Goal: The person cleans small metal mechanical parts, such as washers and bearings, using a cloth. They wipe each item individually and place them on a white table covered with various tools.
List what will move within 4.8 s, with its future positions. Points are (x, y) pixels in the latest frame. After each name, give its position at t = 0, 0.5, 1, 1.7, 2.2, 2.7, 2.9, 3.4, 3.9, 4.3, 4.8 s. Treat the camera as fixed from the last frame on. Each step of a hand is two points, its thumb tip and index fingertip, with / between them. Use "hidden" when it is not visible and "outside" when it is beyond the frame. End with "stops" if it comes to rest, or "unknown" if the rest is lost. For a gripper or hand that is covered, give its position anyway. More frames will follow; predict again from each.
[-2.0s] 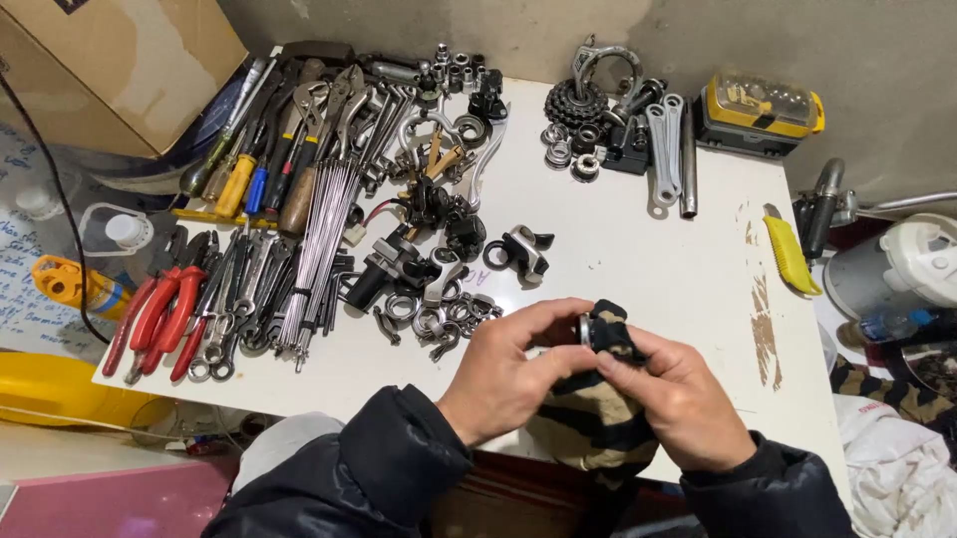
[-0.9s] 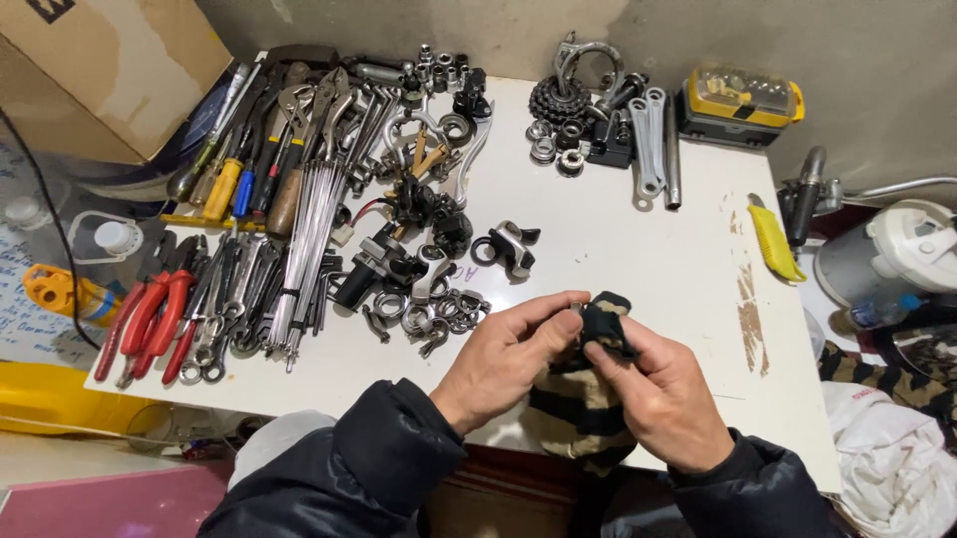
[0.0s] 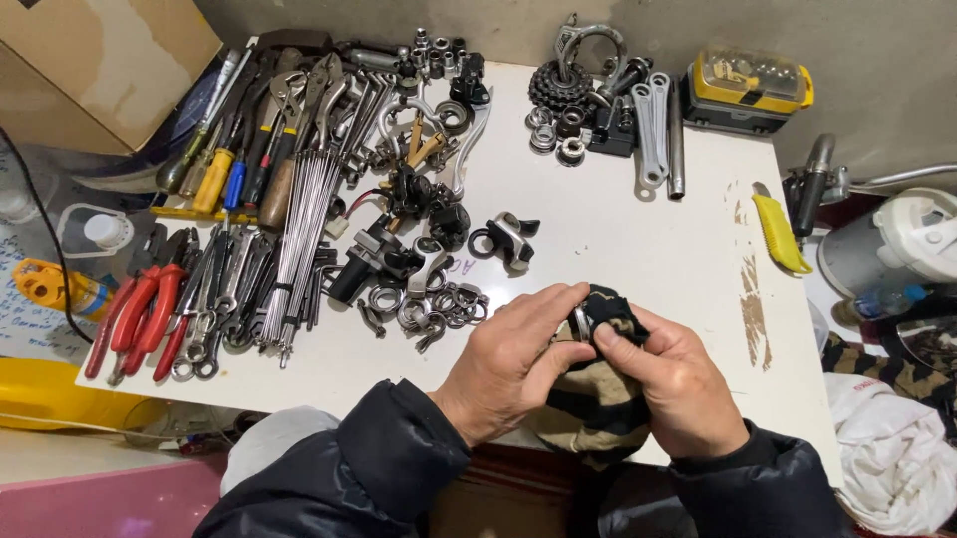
silver metal bearing ring: (582, 324) (580, 328) (570, 305) (578, 308) (566, 319) (565, 304) (570, 311) (573, 307) (559, 303) (561, 331) (580, 331)
black and tan camouflage cloth: (594, 386) (593, 389) (598, 360) (591, 372) (570, 384) (574, 372) (573, 386) (582, 373) (605, 349) (594, 365) (596, 382)
left hand: (589, 349)/(581, 288) (589, 350)/(580, 294) (561, 305)/(572, 281) (581, 331)/(582, 289) (558, 302)/(580, 317) (568, 316)/(580, 292) (572, 307)/(586, 297) (580, 323)/(578, 280) (542, 280)/(563, 295) (564, 299)/(585, 333) (584, 331)/(577, 318)
right hand: (600, 331)/(575, 310) (597, 332)/(574, 312) (636, 308)/(610, 291) (599, 332)/(577, 314) (587, 349)/(568, 325) (585, 339)/(565, 317) (573, 346)/(560, 349) (582, 333)/(568, 320) (621, 316)/(612, 273) (587, 344)/(587, 315) (589, 343)/(587, 335)

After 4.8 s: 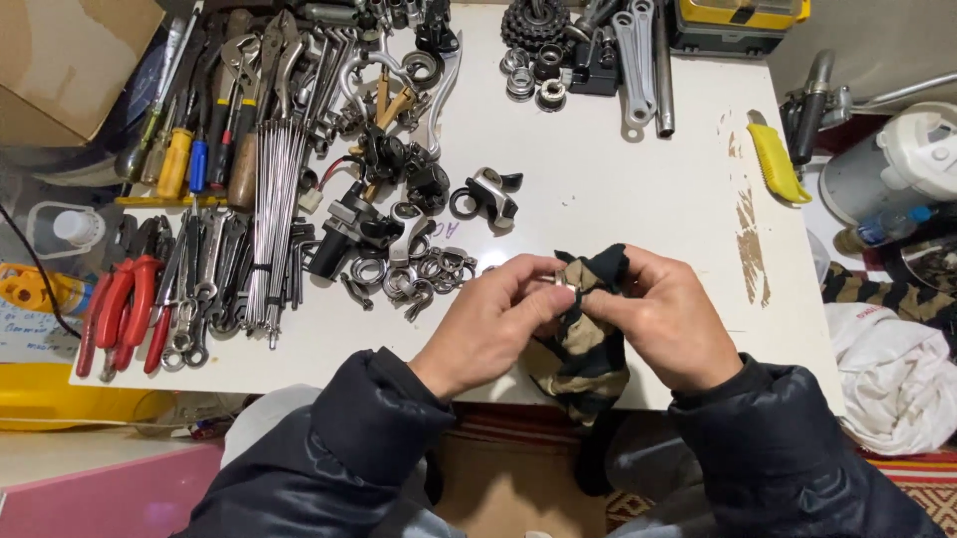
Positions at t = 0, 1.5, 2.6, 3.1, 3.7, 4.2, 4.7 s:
left hand: (568, 286)/(563, 272) (579, 300)/(571, 256) (579, 294)/(562, 255) (588, 312)/(569, 263) (584, 310)/(587, 261) (578, 312)/(582, 254) (573, 307)/(571, 249)
right hand: (577, 297)/(575, 289) (598, 284)/(582, 270) (590, 267)/(565, 245) (597, 267)/(574, 246) (596, 263)/(584, 255) (601, 264)/(581, 256) (595, 275)/(577, 257)

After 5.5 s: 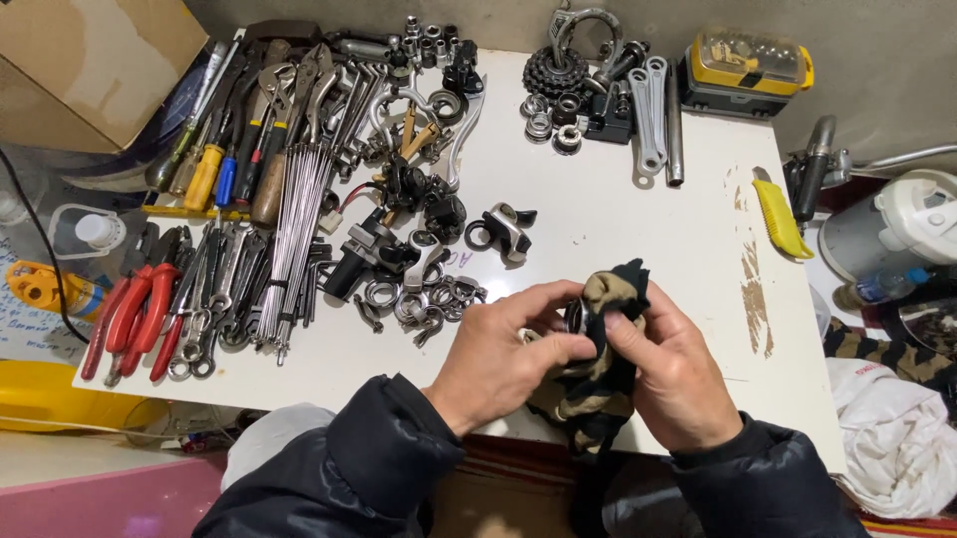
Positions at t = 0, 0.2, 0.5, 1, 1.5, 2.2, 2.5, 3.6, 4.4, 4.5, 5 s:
silver metal bearing ring: (573, 315) (570, 314) (577, 322) (580, 323) (571, 321) (576, 328) (586, 328) (588, 320) (565, 317) (567, 320) (579, 344)
black and tan camouflage cloth: (595, 363) (591, 368) (599, 364) (603, 362) (596, 370) (598, 382) (605, 380) (612, 363) (584, 375) (587, 374) (592, 381)
left hand: (591, 346)/(590, 292) (589, 342)/(583, 295) (598, 350)/(593, 302) (597, 356)/(590, 294) (588, 355)/(589, 298) (595, 362)/(599, 314) (602, 365)/(604, 314) (591, 351)/(600, 300) (577, 336)/(592, 296) (581, 338)/(595, 304) (584, 319)/(601, 323)
right hand: (608, 316)/(591, 289) (602, 323)/(590, 294) (609, 313)/(594, 284) (611, 306)/(593, 287) (600, 333)/(594, 309) (609, 341)/(611, 335) (614, 337)/(618, 329) (623, 310)/(619, 302) (607, 337)/(598, 323) (612, 341)/(594, 320) (615, 346)/(596, 325)

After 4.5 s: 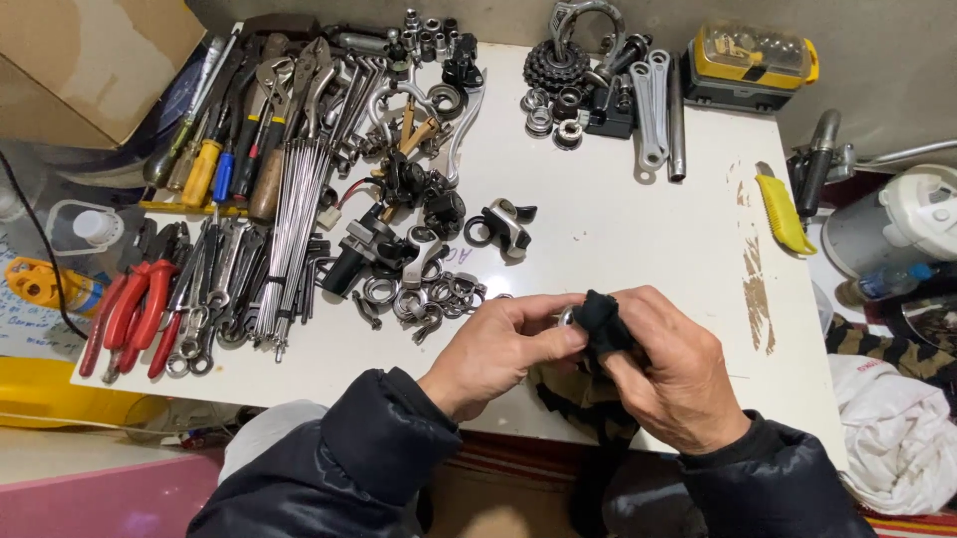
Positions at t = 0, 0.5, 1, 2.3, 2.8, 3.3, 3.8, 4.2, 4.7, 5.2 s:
silver metal bearing ring: (568, 318) (580, 343) (567, 322) (572, 346) (588, 334) (584, 331) (578, 320) (587, 339) (583, 337) (565, 312)
black and tan camouflage cloth: (588, 374) (593, 380) (593, 370) (598, 377) (602, 388) (601, 385) (603, 380) (610, 375) (610, 373) (599, 361)
left hand: (582, 337)/(596, 302) (585, 317)/(602, 321) (569, 287)/(561, 334) (587, 320)/(582, 349) (601, 346)/(604, 327) (598, 347)/(592, 341) (595, 348)/(583, 296) (604, 370)/(585, 294) (597, 360)/(590, 303) (569, 327)/(570, 288)
right hand: (614, 340)/(596, 318) (616, 344)/(598, 324) (613, 333)/(588, 297) (603, 360)/(581, 334) (599, 361)/(598, 344) (594, 353)/(598, 337) (607, 333)/(604, 316) (604, 312)/(599, 307) (601, 312)/(605, 314) (620, 299)/(620, 301)

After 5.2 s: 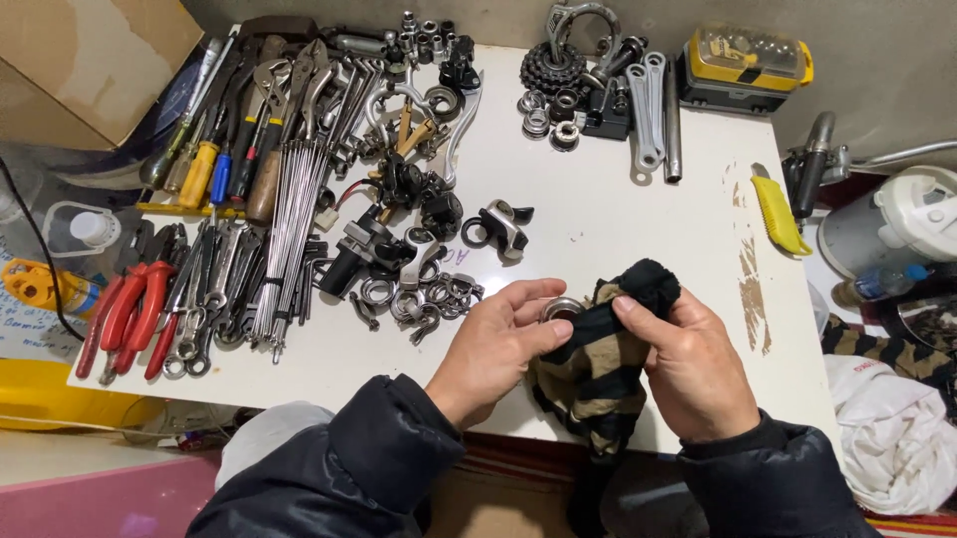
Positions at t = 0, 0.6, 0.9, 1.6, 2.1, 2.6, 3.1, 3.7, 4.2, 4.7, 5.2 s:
silver metal bearing ring: (562, 312) (557, 330) (555, 327) (577, 321) (599, 318) (559, 304) (560, 299) (560, 295) (559, 292) (576, 276) (589, 287)
black and tan camouflage cloth: (597, 362) (594, 372) (590, 370) (608, 377) (623, 377) (586, 387) (580, 372) (579, 370) (584, 362) (610, 331) (603, 342)
left hand: (566, 328)/(567, 289) (556, 344)/(570, 283) (564, 339)/(573, 282) (588, 339)/(590, 308) (615, 340)/(621, 297) (576, 314)/(590, 290) (558, 307)/(581, 306) (573, 303)/(600, 282) (569, 304)/(584, 272) (593, 295)/(594, 260) (601, 299)/(598, 307)
right hand: (617, 300)/(618, 301) (576, 329)/(573, 325) (587, 317)/(580, 309) (616, 312)/(616, 315) (643, 301)/(636, 284) (574, 316)/(579, 298) (578, 303)/(573, 295) (579, 309)/(573, 279) (581, 304)/(582, 293) (637, 257)/(632, 252) (616, 259)/(583, 256)

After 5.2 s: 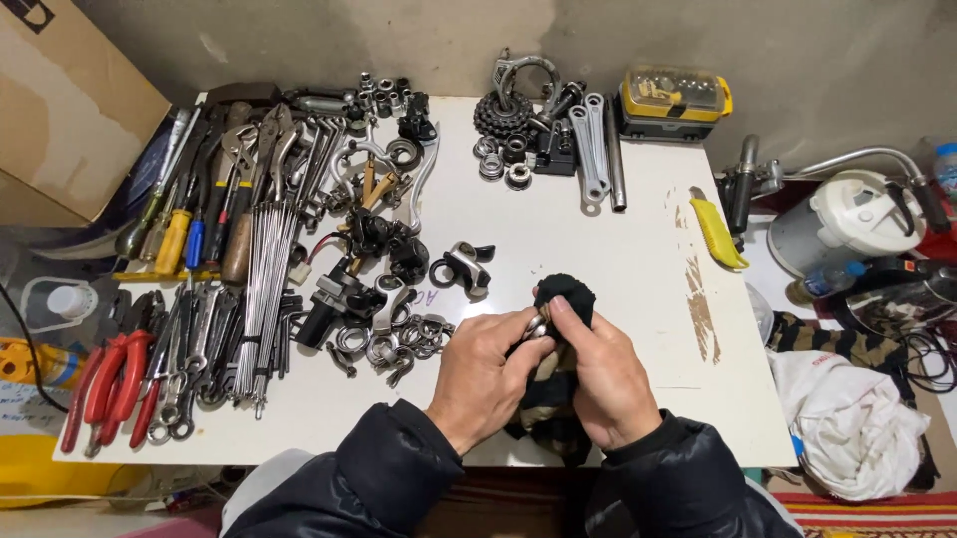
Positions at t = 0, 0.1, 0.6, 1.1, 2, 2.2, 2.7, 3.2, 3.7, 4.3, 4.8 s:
silver metal bearing ring: (535, 326) (537, 324) (540, 321) (537, 330) (530, 313) (520, 303) hidden hidden hidden hidden hidden
black and tan camouflage cloth: (553, 374) (553, 372) (553, 373) (541, 368) (554, 361) (552, 336) (536, 347) (526, 347) (528, 347) (530, 345) (533, 353)
left hand: (547, 336)/(546, 343) (548, 333)/(543, 342) (548, 338)/(551, 338) (539, 312)/(553, 323) (531, 299)/(543, 302) (510, 295)/(524, 292) (524, 330)/(537, 329) (516, 339)/(529, 334) (522, 333)/(536, 329) (525, 320)/(539, 330) (537, 335)/(546, 332)
right hand: (556, 299)/(532, 296) (561, 297)/(528, 290) (562, 296)/(532, 287) (561, 311)/(526, 294) (599, 277)/(576, 311) (616, 279)/(578, 278) (543, 324)/(535, 308) (525, 341)/(520, 311) (528, 336)/(522, 304) (528, 338)/(529, 303) (552, 355)/(525, 298)

